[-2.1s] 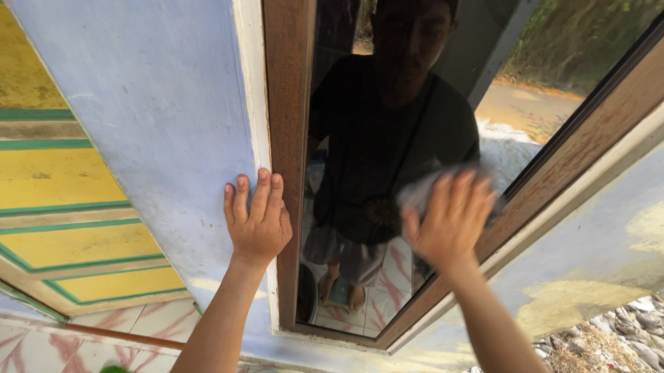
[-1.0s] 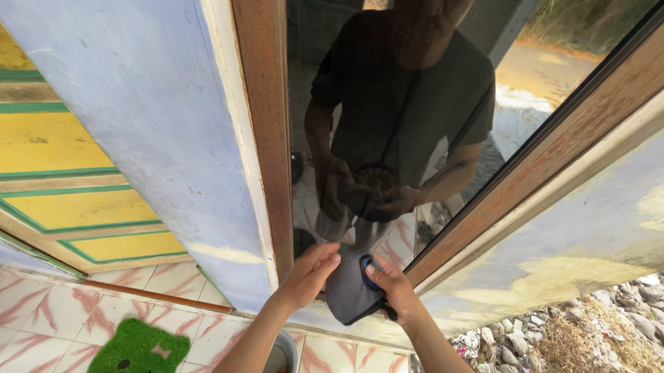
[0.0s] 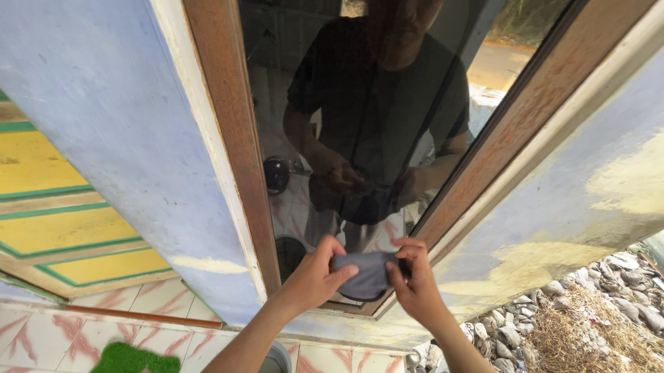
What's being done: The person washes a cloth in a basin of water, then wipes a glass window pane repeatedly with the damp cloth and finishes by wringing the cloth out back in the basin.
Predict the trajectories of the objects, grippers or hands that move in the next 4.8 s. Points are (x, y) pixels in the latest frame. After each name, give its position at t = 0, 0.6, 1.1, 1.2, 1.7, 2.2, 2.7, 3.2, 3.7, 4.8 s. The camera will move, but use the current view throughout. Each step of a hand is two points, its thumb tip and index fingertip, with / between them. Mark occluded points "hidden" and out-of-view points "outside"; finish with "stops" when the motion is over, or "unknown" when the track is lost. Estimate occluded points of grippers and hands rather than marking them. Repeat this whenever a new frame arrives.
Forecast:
grey and blue cloth: (365, 275) (459, 53) outside outside (445, 33) (365, 238) (344, 290) (348, 314) (345, 257) outside
left hand: (353, 269)/(340, 255) (421, 60)/(435, 32) outside outside (414, 78)/(424, 52) (352, 261)/(353, 247) (335, 310)/(332, 308) (327, 310)/(333, 298) (314, 261)/(336, 243) outside
right hand: (390, 265)/(394, 255) (475, 64)/(494, 34) unknown

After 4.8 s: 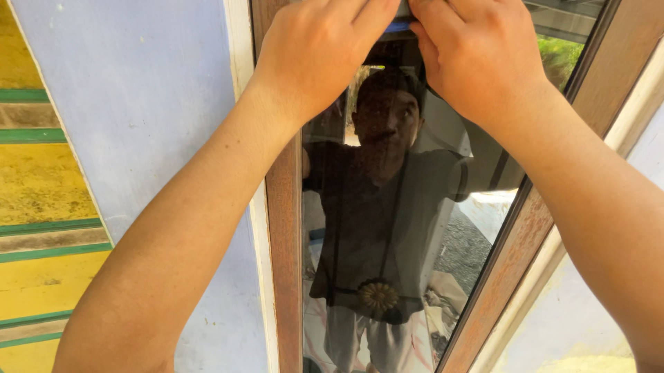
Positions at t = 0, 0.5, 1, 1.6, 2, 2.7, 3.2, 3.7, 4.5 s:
grey and blue cloth: (403, 15) (400, 24) (370, 58) (345, 276) (346, 356) (363, 366) (364, 253) (371, 35) (370, 99)
right hand: (421, 34)/(415, 10) (426, 43)/(410, 31) (408, 77)/(377, 59) (367, 302)/(351, 287) outside (380, 362)/(361, 351) (400, 271)/(379, 254) (403, 60)/(373, 35) (387, 127)/(369, 103)

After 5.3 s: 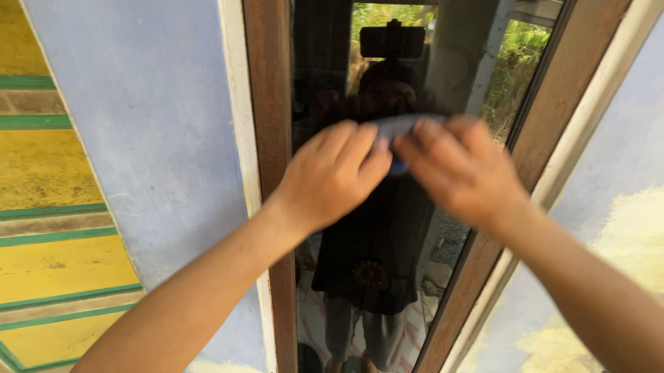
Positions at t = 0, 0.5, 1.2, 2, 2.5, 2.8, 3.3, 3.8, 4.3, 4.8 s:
grey and blue cloth: (396, 136) outside (446, 38) (427, 199) (394, 339) (385, 371) (416, 278) (452, 267) (427, 323) (410, 321)
left hand: (376, 152)/(372, 153) outside (421, 43)/(417, 44) (420, 216)/(408, 213) (380, 355)/(379, 349) outside (419, 298)/(428, 287) (456, 282)/(466, 274) (427, 336)/(435, 329) (404, 334)/(409, 325)
right hand: (421, 155)/(399, 139) (489, 10)/outside (475, 60)/(452, 39) (441, 223)/(432, 204) (405, 361)/(398, 345) outside (412, 324)/(418, 300) (420, 304)/(440, 288) (406, 356)/(427, 332) (416, 357)/(414, 333)

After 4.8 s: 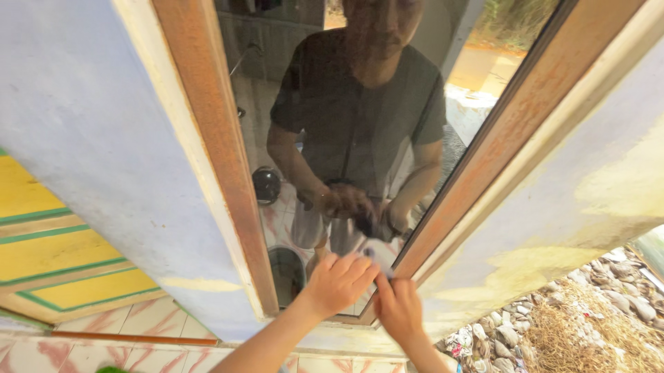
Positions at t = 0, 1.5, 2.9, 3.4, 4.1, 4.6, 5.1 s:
grey and blue cloth: (376, 258) (306, 214) (303, 273) (306, 294) (306, 314) (318, 332) (349, 279)
left hand: (368, 273)/(374, 264) (296, 231)/(301, 215) (295, 280)/(294, 278) (297, 303)/(296, 303) (298, 320)/(300, 312) (311, 338)/(314, 323) (338, 289)/(336, 286)
right hand: (379, 290)/(379, 269) (335, 242)/(312, 227) (313, 286)/(303, 278) (313, 308)/(306, 298) (321, 321)/(310, 313) (331, 336)/(325, 324) (371, 289)/(359, 278)

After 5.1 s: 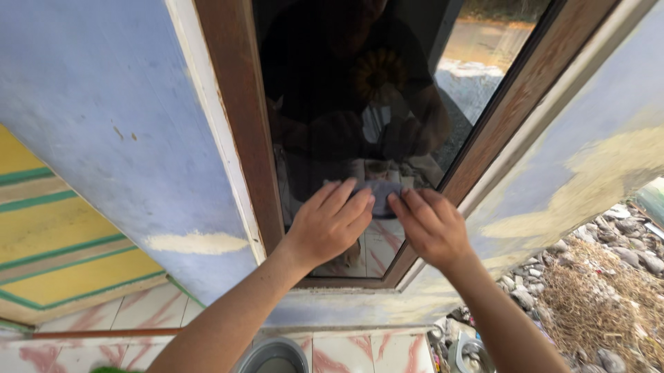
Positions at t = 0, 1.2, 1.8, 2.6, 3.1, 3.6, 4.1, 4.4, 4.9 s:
grey and blue cloth: (380, 196) (366, 204) (353, 258) (385, 220) (387, 217) (373, 262) (384, 262) (393, 246) (408, 198)
left hand: (368, 207)/(366, 203) (255, 203)/(256, 185) (262, 206)/(262, 192) (261, 205)/(261, 194) (260, 202)/(261, 192) (263, 201)/(262, 190) (261, 203)/(262, 192) (259, 205)/(261, 194) (264, 215)/(265, 200)
right hand: (406, 210)/(392, 194) (369, 212)/(355, 202) (355, 270)/(343, 260) (382, 227)/(373, 219) (384, 225)/(381, 215) (368, 267)/(371, 268) (380, 271)/(391, 263) (390, 254)/(401, 245) (401, 211)/(417, 196)

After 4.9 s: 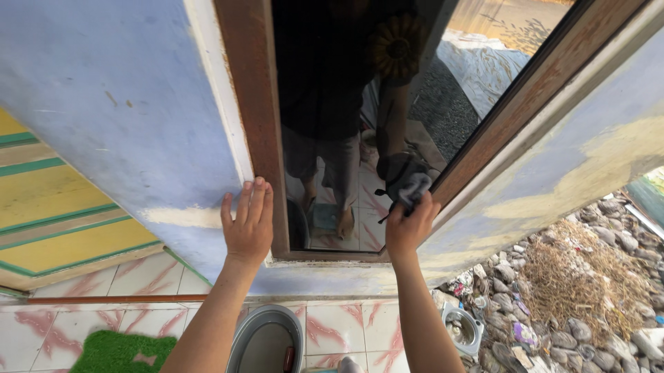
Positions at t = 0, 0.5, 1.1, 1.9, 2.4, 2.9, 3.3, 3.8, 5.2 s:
grey and blue cloth: (411, 192) (350, 246) (312, 216) (360, 249) (438, 115) (367, 217) (460, 78) (329, 211) (308, 251)
left hand: (266, 202)/(267, 186) (262, 204)/(266, 188) (260, 206)/(264, 190) (252, 203)/(258, 186) (262, 211)/(268, 194) (262, 213)/(270, 196) (264, 200)/(271, 184) (253, 173)/(264, 154) (261, 158)/(266, 138)
right hand: (402, 204)/(420, 190) (353, 256)/(338, 246) (319, 225)/(304, 213) (356, 253)/(353, 251) (447, 114)/(444, 95) (371, 226)/(363, 214) (452, 85)/(453, 65) (339, 215)/(323, 202) (311, 258)/(303, 245)

